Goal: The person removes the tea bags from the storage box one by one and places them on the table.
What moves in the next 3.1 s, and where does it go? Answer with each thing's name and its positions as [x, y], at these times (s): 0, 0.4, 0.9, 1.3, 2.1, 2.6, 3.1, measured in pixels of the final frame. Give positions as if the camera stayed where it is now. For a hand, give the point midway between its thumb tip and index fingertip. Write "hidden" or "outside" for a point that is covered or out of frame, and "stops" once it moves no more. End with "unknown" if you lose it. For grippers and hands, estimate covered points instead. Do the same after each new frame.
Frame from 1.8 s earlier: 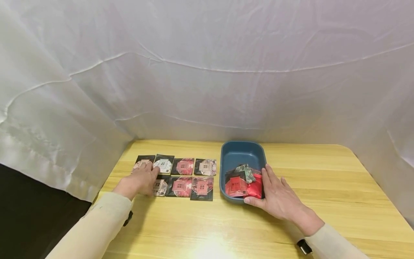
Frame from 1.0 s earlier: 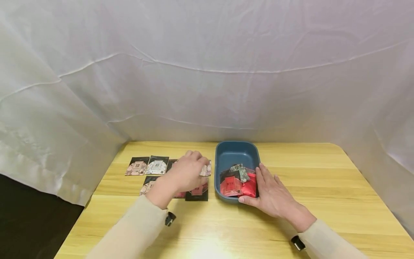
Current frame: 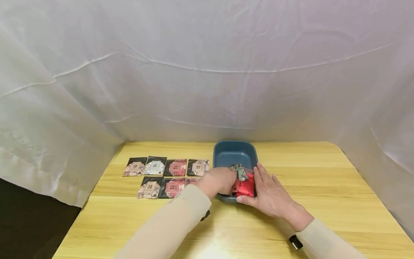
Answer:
red and black tea bag: [235, 187] [235, 186] [237, 183] [239, 172] [227, 170] [215, 171] [194, 172]
left hand: [231, 187] [236, 180] [237, 179] [239, 173] [225, 170] [212, 172] [191, 174]

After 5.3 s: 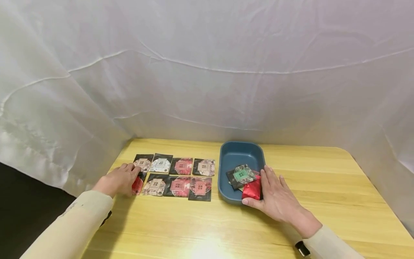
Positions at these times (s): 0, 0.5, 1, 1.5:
left hand: [137, 183] [138, 183] [152, 174] unknown

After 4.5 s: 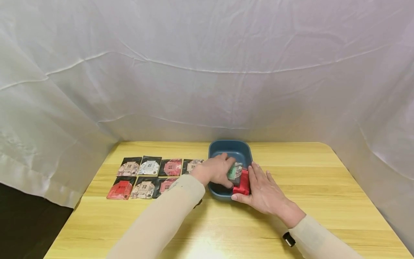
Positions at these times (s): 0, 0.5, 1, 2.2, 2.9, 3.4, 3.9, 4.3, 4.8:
dark green and black tea bag: [234, 172] [230, 162] [216, 163] [183, 211] [188, 217] [190, 218] [191, 228] stops
left hand: [235, 173] [232, 163] [217, 165] [189, 210] [191, 216] [192, 215] [201, 188] [227, 178] [241, 183]

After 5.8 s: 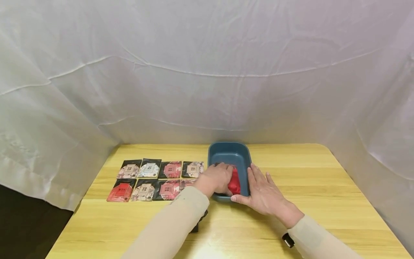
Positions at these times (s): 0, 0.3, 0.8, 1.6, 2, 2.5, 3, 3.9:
shiny red foil tea pouch: [235, 181] [235, 181] [236, 182] [229, 174] [214, 177] [183, 190] [161, 212] [159, 221]
left hand: [234, 181] [234, 181] [234, 183] [228, 178] [212, 183] [182, 196] [162, 218] [162, 222]

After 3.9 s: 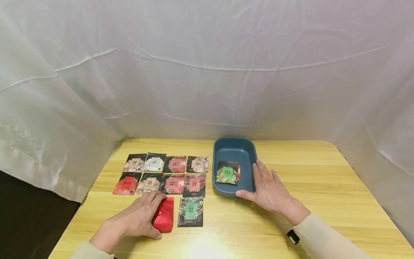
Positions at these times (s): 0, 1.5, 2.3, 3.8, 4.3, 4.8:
light green and black tea bag: [227, 173] [227, 173] [234, 176] [235, 170] [228, 166] [215, 169]
left hand: [166, 216] [220, 173] [233, 175] [234, 166] [229, 165] [216, 169]

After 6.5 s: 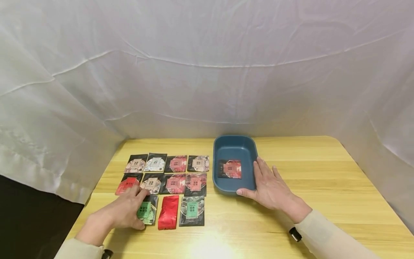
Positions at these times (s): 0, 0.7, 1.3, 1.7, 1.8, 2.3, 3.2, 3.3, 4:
left hand: [149, 210] [152, 211] [153, 211] [154, 208] [157, 204] [203, 174] [237, 174] stops

